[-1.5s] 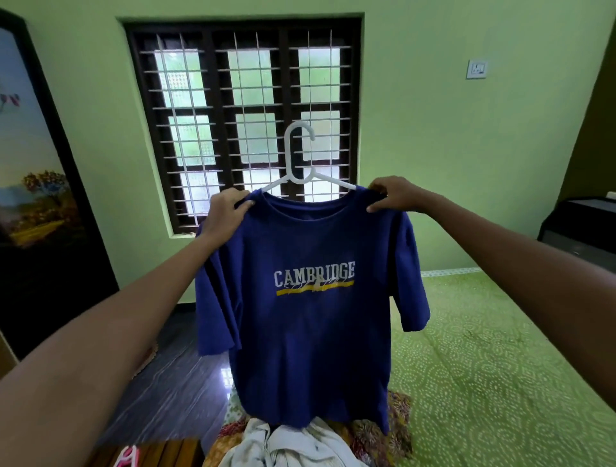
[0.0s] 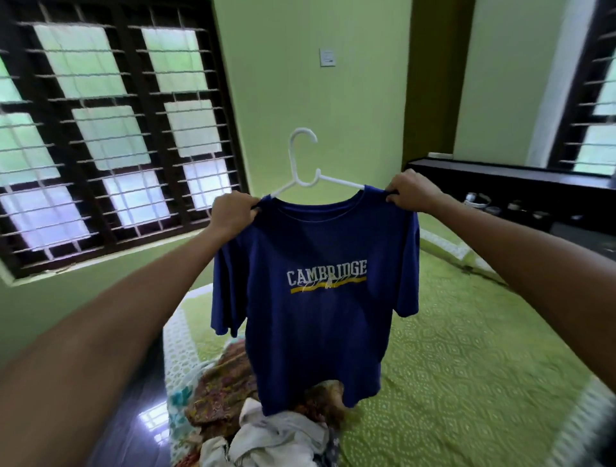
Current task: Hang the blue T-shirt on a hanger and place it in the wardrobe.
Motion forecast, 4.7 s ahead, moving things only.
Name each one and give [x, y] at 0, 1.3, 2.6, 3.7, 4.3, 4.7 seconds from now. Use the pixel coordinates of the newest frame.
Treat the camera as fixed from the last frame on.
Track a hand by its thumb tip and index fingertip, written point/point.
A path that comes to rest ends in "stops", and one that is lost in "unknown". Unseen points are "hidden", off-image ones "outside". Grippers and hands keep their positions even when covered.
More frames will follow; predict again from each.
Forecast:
blue Cambridge T-shirt: [318, 294] outside outside hidden hidden hidden
white plastic hanger: [308, 181] outside outside hidden hidden hidden
left hand: [256, 205]/[254, 200] outside outside unknown
right hand: [389, 197]/[386, 194] outside unknown

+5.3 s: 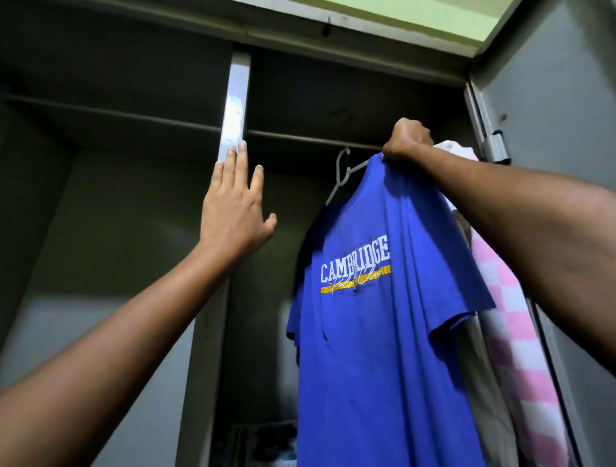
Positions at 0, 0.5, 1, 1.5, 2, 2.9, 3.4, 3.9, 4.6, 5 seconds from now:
blue Cambridge T-shirt: [380, 318] [376, 304] [411, 314] [402, 343] [406, 364] [405, 328] [405, 312] [404, 311] [390, 375] outside
white plastic hanger: [344, 179] [351, 169] [379, 170] [379, 176] [375, 195] [375, 195] [375, 195] [375, 195] hidden hidden
left hand: [275, 206]/[258, 154] [275, 210]/[251, 184] [273, 211]/[247, 192] [294, 285]/[278, 277] [351, 407]/[356, 419] [326, 412]/[319, 411] [343, 402]/[346, 411] [360, 427]/[354, 437] outside/[438, 457] outside
right hand: [389, 148]/[395, 142] [395, 143]/[405, 135] [426, 143]/[435, 137] [428, 162]/[442, 143] [422, 433]/[454, 415] [463, 434]/[497, 428] [471, 432]/[480, 423] [383, 447]/[398, 443] outside unknown

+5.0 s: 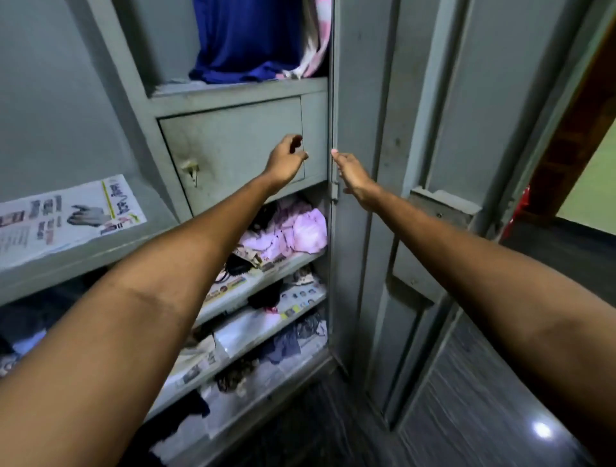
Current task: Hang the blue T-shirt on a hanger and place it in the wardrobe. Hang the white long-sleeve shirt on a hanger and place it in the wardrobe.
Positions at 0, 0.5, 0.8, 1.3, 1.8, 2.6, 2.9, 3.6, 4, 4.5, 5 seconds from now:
left hand: [304, 159]/[300, 145] [366, 337]/[358, 327] [472, 388]/[477, 397] outside/[610, 397] outside outside outside outside outside outside outside
right hand: [331, 153]/[332, 166] [394, 326]/[392, 330] [528, 390]/[511, 401] outside outside outside outside outside outside outside outside

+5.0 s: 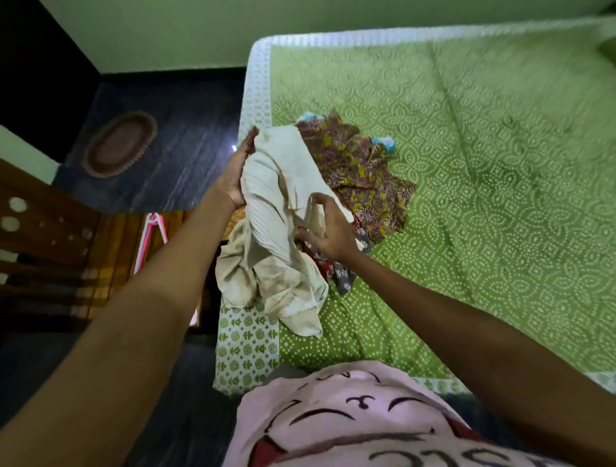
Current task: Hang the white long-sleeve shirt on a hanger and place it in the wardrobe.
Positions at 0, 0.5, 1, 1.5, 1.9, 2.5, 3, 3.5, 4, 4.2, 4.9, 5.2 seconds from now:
white ribbed long-sleeve shirt: [281, 193] [274, 188] [291, 251] [292, 262] [282, 254] [278, 278] [277, 271] [283, 316] [286, 289] [284, 290] [288, 283] [288, 283]
white plastic hanger: [150, 231] [150, 231] [150, 231] [150, 231] [150, 231] [150, 231] [150, 231] [150, 231] [150, 231] [150, 231] [89, 244] [83, 230]
left hand: [269, 131]/[286, 144] [255, 149]/[265, 153] [243, 255]/[244, 247] [238, 243]/[242, 240] [232, 231]/[238, 235] [229, 278]/[228, 271] [228, 257]/[230, 265] [237, 299]/[239, 309] [218, 262]/[217, 262] [210, 257]/[201, 255] [131, 300]/[126, 299] [126, 288]/[127, 290]
right hand: [294, 231]/[313, 199] [339, 174]/[329, 182] [316, 192]/[320, 202] [332, 248]/[338, 239] [319, 194]/[314, 210] [310, 242]/[315, 252] [311, 256]/[310, 258] [306, 288]/[314, 289] [301, 228]/[306, 220] [255, 238]/[258, 231] [190, 260]/[193, 259] [181, 246]/[182, 249]

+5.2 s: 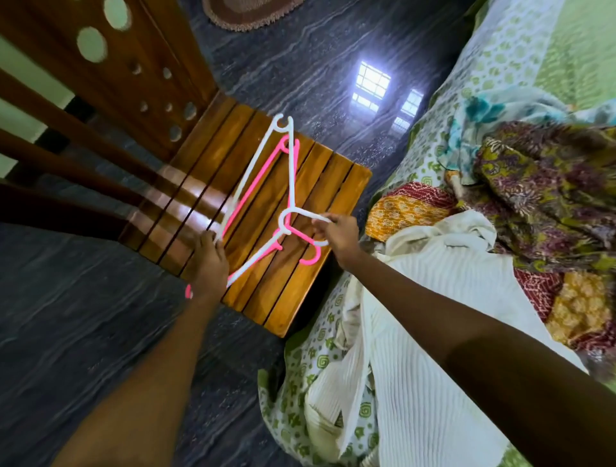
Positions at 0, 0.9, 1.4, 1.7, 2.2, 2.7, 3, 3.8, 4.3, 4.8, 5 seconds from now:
white ribbed long-sleeve shirt: [438, 361] [438, 361] [439, 361] [449, 368] [455, 379] [456, 370] [441, 369] [454, 370] [455, 373] [452, 394] [437, 372]
white plastic hanger: [272, 212] [548, 290] [575, 335] [601, 345] outside outside outside outside outside [527, 333] [514, 325]
left hand: [219, 239]/[217, 238] [426, 272]/[420, 268] [462, 250]/[456, 251] [460, 257]/[469, 275] [464, 299]/[465, 267] [445, 303]/[453, 267] [410, 290]/[412, 289] [435, 299]/[431, 263] [441, 307]/[437, 259] [520, 330]/[507, 288] [416, 317]/[404, 287]
right hand: [319, 220]/[316, 221] [572, 281]/[563, 284] [596, 325]/[584, 329] outside outside outside outside outside outside [515, 322]/[525, 327] [515, 321]/[510, 315]

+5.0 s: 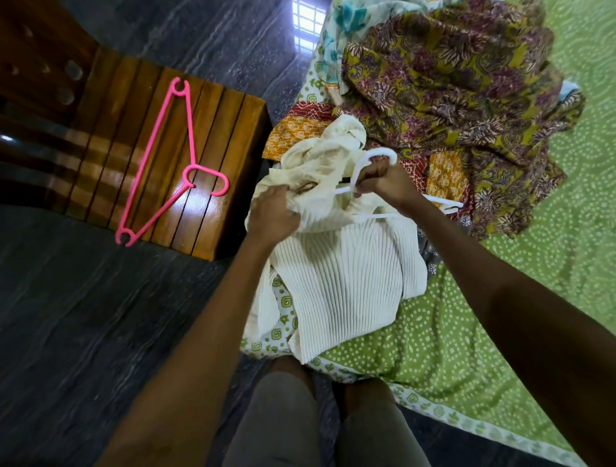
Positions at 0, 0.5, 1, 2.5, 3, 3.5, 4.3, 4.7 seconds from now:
white ribbed long-sleeve shirt: [339, 260] [339, 257] [336, 256] [335, 263] [336, 258] [337, 265] [323, 239] [323, 251]
white plastic hanger: [358, 195] [340, 176] [304, 177] [286, 175] [280, 177] [293, 189] [290, 174] [289, 179]
left hand: [294, 211]/[286, 191] [287, 198]/[286, 192] [282, 187]/[288, 179] [370, 163]/[354, 176] [360, 173]/[360, 172] [347, 195]/[346, 192] [239, 205]/[238, 208] [254, 203]/[258, 200]
right hand: [358, 192]/[352, 188] [382, 180]/[385, 181] [385, 172]/[384, 173] [350, 189]/[348, 168] [395, 180]/[379, 180] [350, 166]/[350, 173] [384, 172]/[387, 171] [318, 167]/[313, 169]

